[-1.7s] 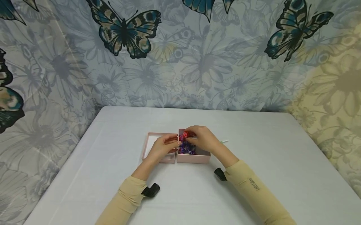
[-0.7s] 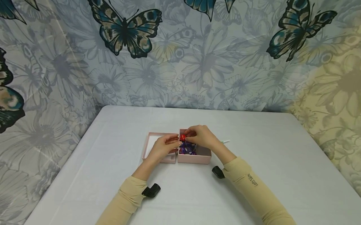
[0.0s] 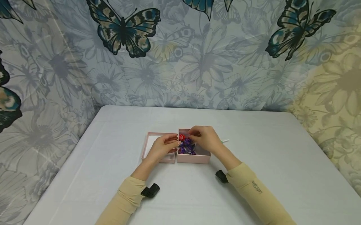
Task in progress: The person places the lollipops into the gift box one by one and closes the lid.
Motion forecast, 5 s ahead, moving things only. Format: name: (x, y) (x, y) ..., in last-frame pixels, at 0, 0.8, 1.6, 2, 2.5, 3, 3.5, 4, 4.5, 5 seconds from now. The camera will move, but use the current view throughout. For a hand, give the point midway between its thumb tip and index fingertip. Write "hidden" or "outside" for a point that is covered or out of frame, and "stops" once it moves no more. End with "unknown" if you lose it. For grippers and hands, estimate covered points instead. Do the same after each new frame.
green lollipop: hidden (217, 143) (217, 143) (217, 143) (218, 143) (217, 142) (215, 134) (213, 130) (199, 135) (189, 146)
right hand: (194, 136) (215, 126) (227, 131) (224, 142) (221, 145) (220, 144) (219, 136) (217, 130) (203, 136) (192, 147)

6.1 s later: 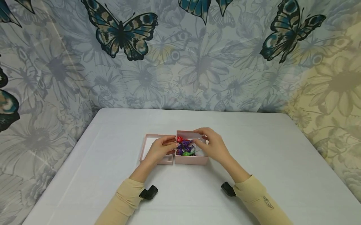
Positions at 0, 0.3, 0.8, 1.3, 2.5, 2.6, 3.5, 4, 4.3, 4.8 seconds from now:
pink gift box: (191, 149) (192, 148) (200, 150) stops
pink box lid: (156, 149) (156, 149) (156, 149) (156, 149) (166, 136) (173, 139) (193, 153) (197, 156) (197, 160) (202, 145)
left hand: (182, 140) (183, 140) (190, 140) (151, 134) (154, 134) (160, 137) (182, 151) (180, 152) (181, 152) (193, 143)
right hand: (198, 137) (209, 138) (218, 140) (183, 145) (189, 135) (195, 136) (217, 147) (220, 148) (215, 153) (221, 146)

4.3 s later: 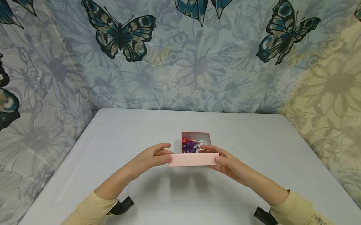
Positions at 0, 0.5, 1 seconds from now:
pink box lid: (193, 159) (199, 145) (198, 144)
left hand: (177, 151) (189, 142) (190, 141)
right hand: (210, 152) (217, 146) (214, 145)

